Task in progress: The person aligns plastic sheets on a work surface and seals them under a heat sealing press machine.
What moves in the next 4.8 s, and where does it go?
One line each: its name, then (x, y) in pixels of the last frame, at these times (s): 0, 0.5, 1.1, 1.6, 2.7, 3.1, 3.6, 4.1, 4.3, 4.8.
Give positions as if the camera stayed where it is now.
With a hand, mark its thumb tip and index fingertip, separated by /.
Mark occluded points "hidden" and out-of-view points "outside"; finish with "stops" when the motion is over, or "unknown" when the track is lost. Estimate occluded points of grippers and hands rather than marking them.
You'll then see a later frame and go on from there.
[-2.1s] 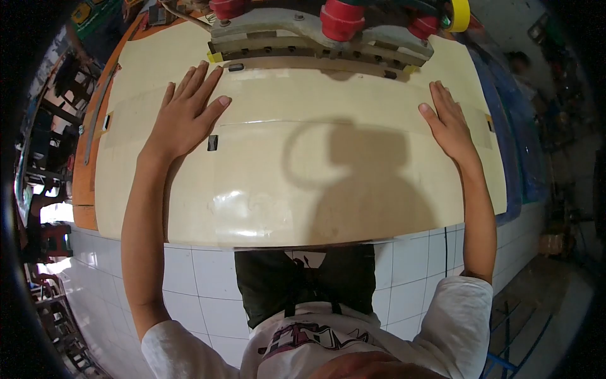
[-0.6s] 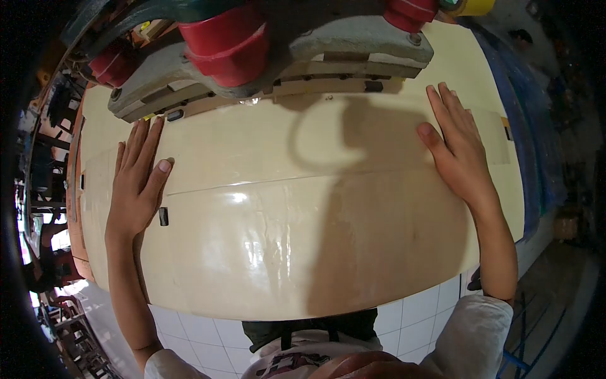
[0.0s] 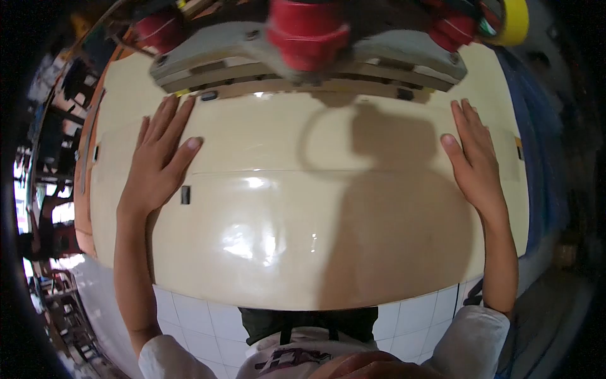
left hand: (193, 139)/(189, 99) (193, 141)/(181, 99) (140, 120)/(122, 114) stops

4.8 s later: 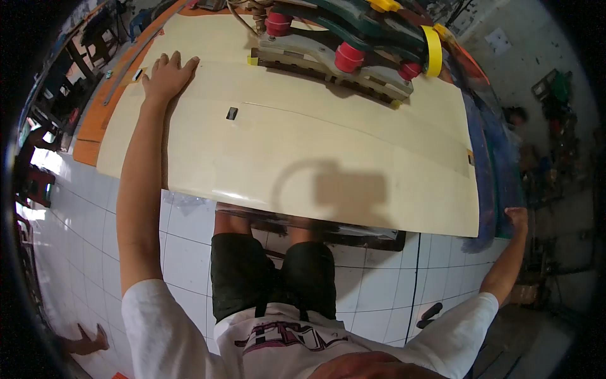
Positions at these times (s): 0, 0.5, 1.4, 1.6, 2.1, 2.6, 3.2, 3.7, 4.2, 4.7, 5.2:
clear rectangular plastic sheet: (499, 161) (499, 162) (498, 157) (499, 157) (500, 159) (499, 158) (499, 159) (497, 145) (507, 131) (523, 112) (533, 111)
right hand: (505, 210)/(508, 212) (505, 212)/(509, 213) (520, 200)/(521, 199) (521, 199)/(521, 202) (524, 204)/(526, 204) (521, 204)/(522, 205) (519, 202)/(518, 206) (512, 185)/(514, 179) (553, 161)/(551, 159) (581, 116)/(582, 107) unknown

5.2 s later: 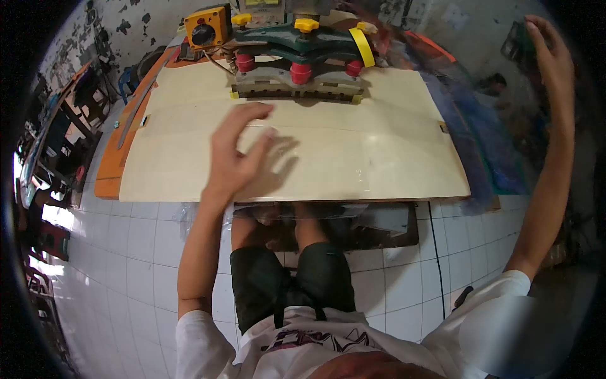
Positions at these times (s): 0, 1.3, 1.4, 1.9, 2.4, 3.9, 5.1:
clear rectangular plastic sheet: (469, 57) (379, 101) (366, 114) (342, 177) (331, 173) (283, 153) (280, 156)
left hand: (268, 130)/(268, 109) (307, 5)/(302, 5) outside (284, 255)/(273, 241) (277, 214)/(258, 201) (227, 107)/(227, 101) (234, 115)/(238, 108)
right hand: (527, 24)/(530, 17) (471, 104)/(463, 101) (454, 138)/(447, 134) (418, 222)/(419, 216) (409, 222)/(408, 208) (351, 123)/(348, 120) (352, 122)/(350, 120)

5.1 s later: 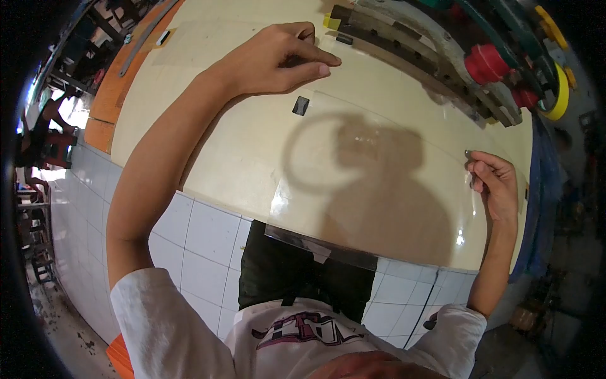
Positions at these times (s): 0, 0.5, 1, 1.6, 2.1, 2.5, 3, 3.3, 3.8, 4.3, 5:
clear rectangular plastic sheet: (374, 166) (375, 166) (374, 165) (374, 165) (375, 165) (374, 165) (372, 165) (373, 165) (381, 158) (386, 163) (386, 163)
right hand: (477, 163)/(472, 154) (476, 163)/(471, 153) (480, 154)/(473, 145) (480, 156)/(475, 143) (480, 156)/(475, 142) (480, 156)/(474, 142) (479, 153)/(474, 141) stops

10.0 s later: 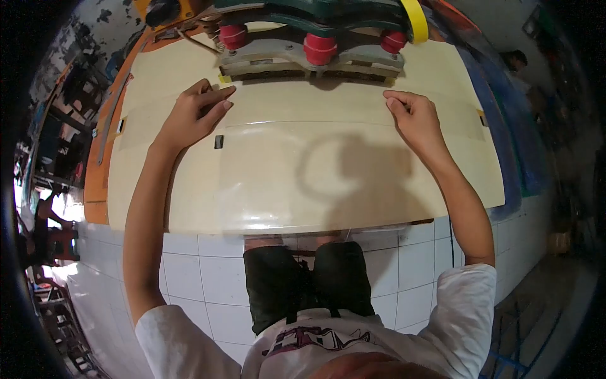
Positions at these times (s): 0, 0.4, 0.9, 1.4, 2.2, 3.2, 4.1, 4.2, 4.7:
long clear plastic strip: (305, 102) (305, 102) (305, 102) (305, 102) (305, 102) (305, 102) (305, 102) (298, 98) (288, 192)
left hand: (225, 103)/(228, 89) (218, 101)/(223, 88) (156, 324)/(139, 302) outside outside (166, 225)/(162, 211) (221, 135)/(221, 119) stops
right hand: (390, 100)/(388, 95) (392, 103)/(390, 95) (458, 190)/(457, 180) (450, 202)/(451, 196) (441, 202)/(443, 196) (460, 124)/(471, 123) (452, 123)/(476, 126) (455, 122)/(474, 122) (531, 241)/(542, 230)

